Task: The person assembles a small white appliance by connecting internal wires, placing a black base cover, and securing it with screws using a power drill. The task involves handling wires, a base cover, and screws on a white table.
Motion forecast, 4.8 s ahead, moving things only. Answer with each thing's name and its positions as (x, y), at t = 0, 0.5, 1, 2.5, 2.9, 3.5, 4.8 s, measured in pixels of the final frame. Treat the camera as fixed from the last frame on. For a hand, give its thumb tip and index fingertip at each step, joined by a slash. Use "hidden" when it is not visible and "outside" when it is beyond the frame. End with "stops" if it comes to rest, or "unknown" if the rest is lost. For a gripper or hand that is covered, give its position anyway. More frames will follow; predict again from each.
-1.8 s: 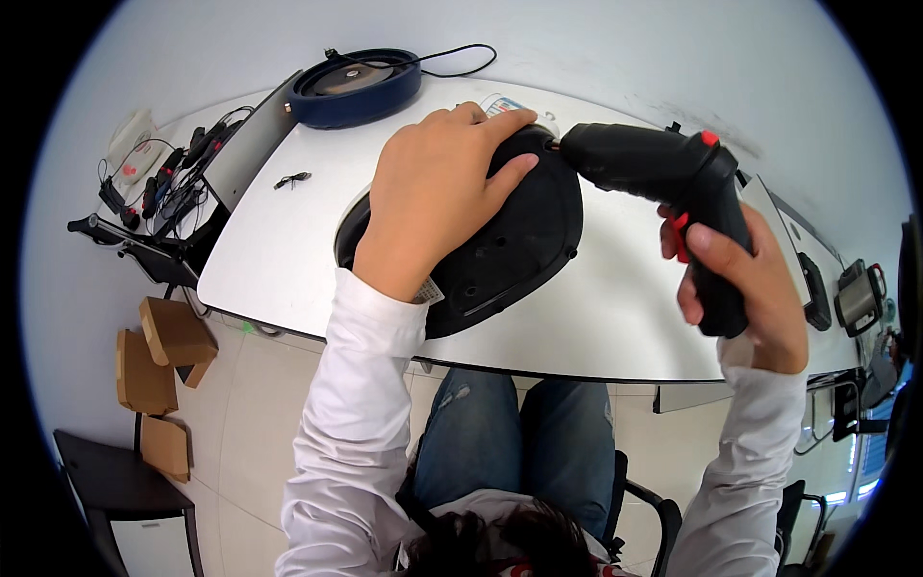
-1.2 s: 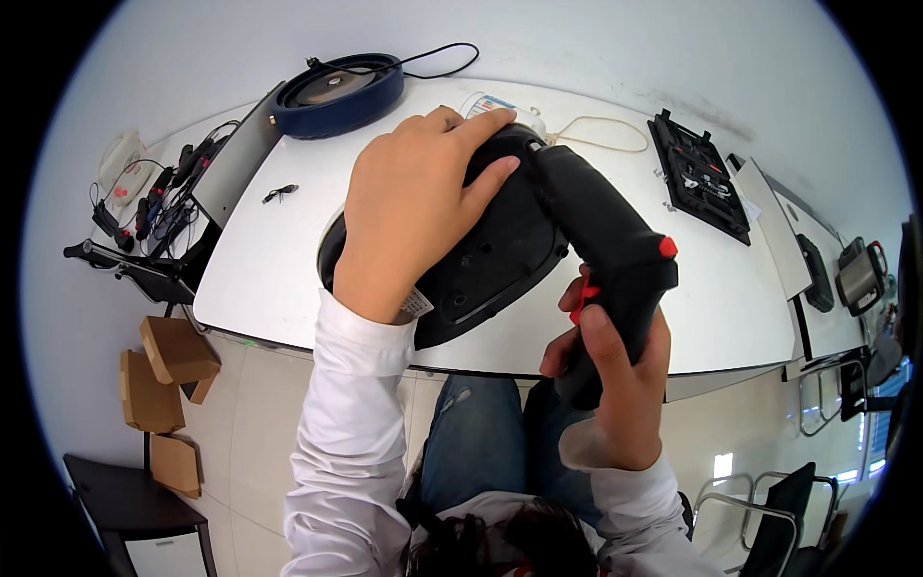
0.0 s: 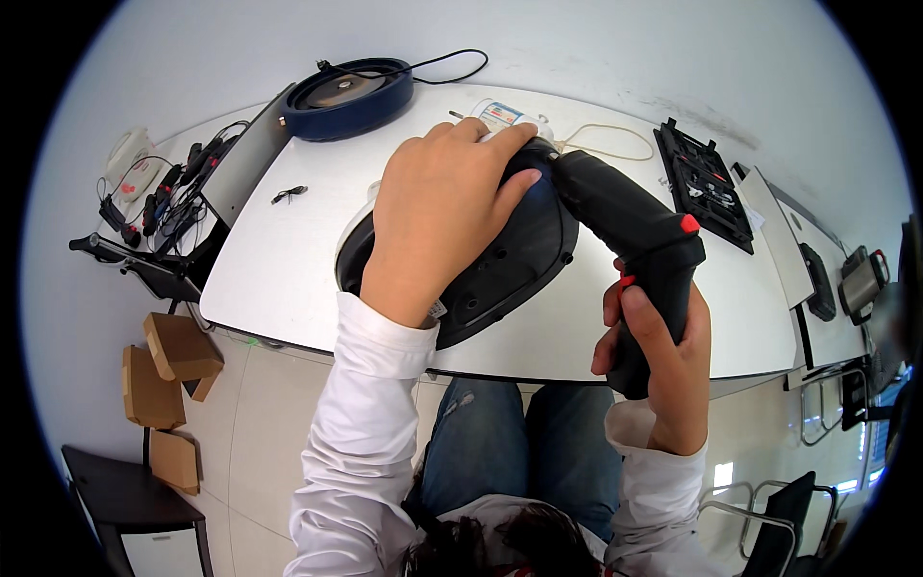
black and red cordless drill: (646, 242) (653, 244) (653, 242) hidden (650, 242) (647, 247) (675, 287)

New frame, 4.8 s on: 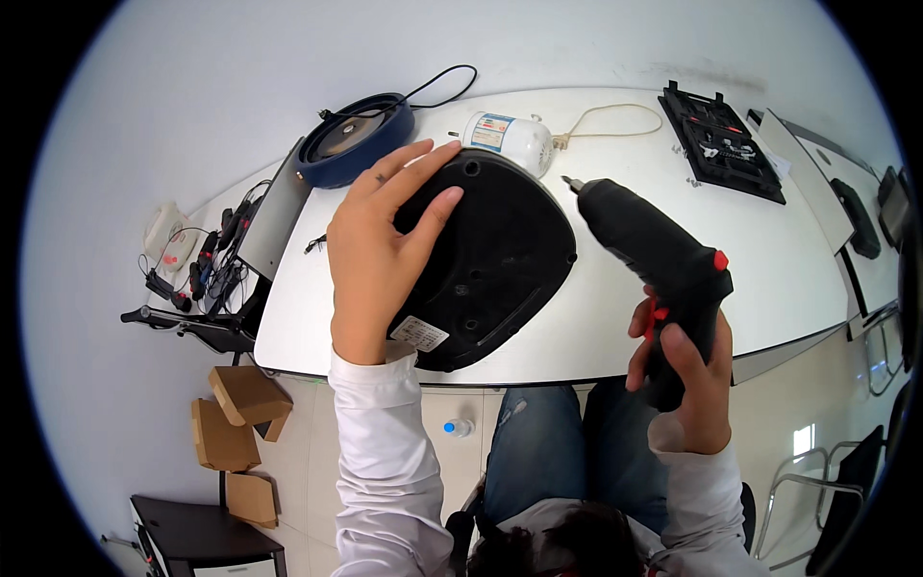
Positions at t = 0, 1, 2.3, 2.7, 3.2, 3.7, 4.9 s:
white appliance with black base cover: (473, 263) (472, 261) (473, 257) (496, 231) (472, 227) (461, 261) (448, 260)
black and red cordless drill: (672, 268) (638, 264) (647, 236) stops
small silver screw: hidden hidden hidden hidden hidden (684, 158) (564, 258)
left hand: (456, 189)/(453, 150) (432, 195)/(432, 154) (440, 207)/(444, 152) (451, 221)/(460, 158) (447, 226)/(443, 166) (451, 209)/(457, 153) (411, 231)/(418, 154)
right hand: (666, 328)/(655, 294) (643, 305)/(660, 268) (719, 190)/(720, 184) (698, 169)/(698, 160) (696, 155)/(696, 151) (689, 163)/(687, 157) (566, 264)/(570, 255)

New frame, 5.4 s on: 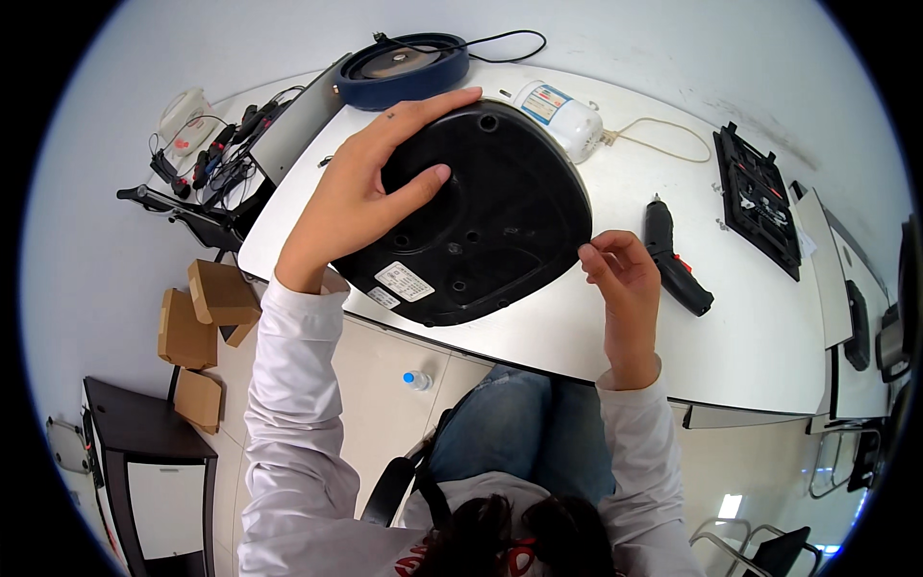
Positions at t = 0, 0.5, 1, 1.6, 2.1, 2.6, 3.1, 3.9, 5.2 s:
white appliance with black base cover: (470, 213) (473, 214) (469, 214) (472, 215) (473, 215) (473, 215) (479, 215) (482, 214) (489, 213)
black and red cordless drill: (666, 257) (660, 250) (657, 249) (696, 315) (664, 337) (662, 340) (654, 342) (648, 342) (626, 348)
right hand: (581, 250)/(591, 244) (655, 273)/(667, 244) (670, 292)/(679, 247) (684, 360)/(692, 319) (653, 389)/(664, 347) (647, 392)/(662, 350) (634, 395)/(656, 360) (628, 385)/(646, 353) (600, 393)/(618, 358)

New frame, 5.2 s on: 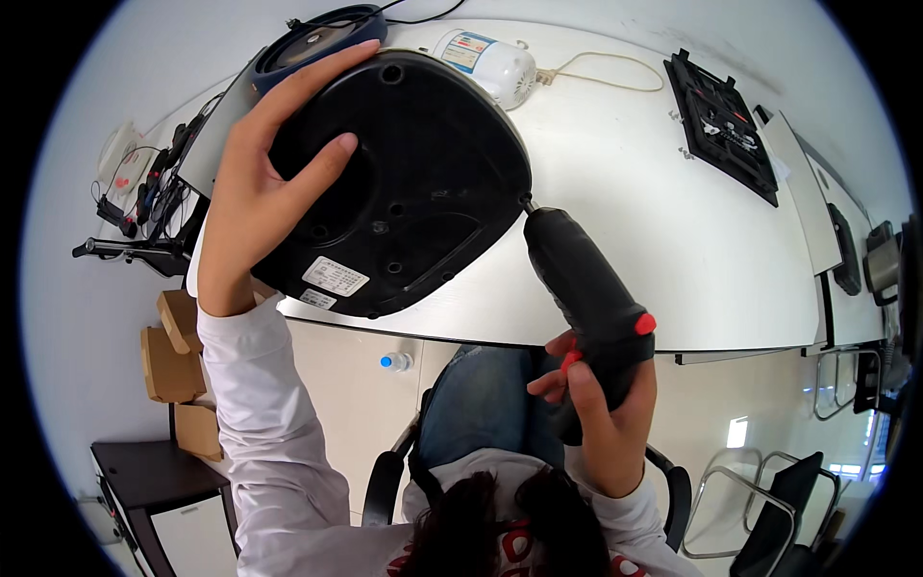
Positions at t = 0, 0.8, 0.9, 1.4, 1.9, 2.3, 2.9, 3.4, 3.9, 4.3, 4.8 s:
white appliance with black base cover: (394, 185) (395, 187) (398, 183) (390, 188) (388, 188) (389, 188) (404, 190) (415, 186) (420, 182) stops
black and red cordless drill: (594, 306) (568, 316) (566, 317) (550, 324) (564, 324) (569, 326) (587, 311) (597, 291) (598, 278) (598, 281) (583, 283)
left hand: (348, 148)/(368, 57) (343, 140)/(361, 55) (339, 140)/(356, 54) (328, 139)/(332, 59) (331, 142)/(332, 56) (329, 141)/(331, 57) (346, 143)/(358, 55) (370, 140)/(394, 55) (384, 125)/(414, 50) (383, 129)/(408, 52) (381, 129)/(405, 53)
right hand: (568, 367)/(585, 321) (548, 364)/(552, 314) (539, 366)/(545, 317) (521, 372)/(536, 316) (534, 378)/(553, 322) (537, 382)/(556, 324) (551, 365)/(573, 315) (576, 332)/(589, 294) (586, 315)/(598, 282) (582, 317)/(592, 288) (555, 324)/(585, 285)

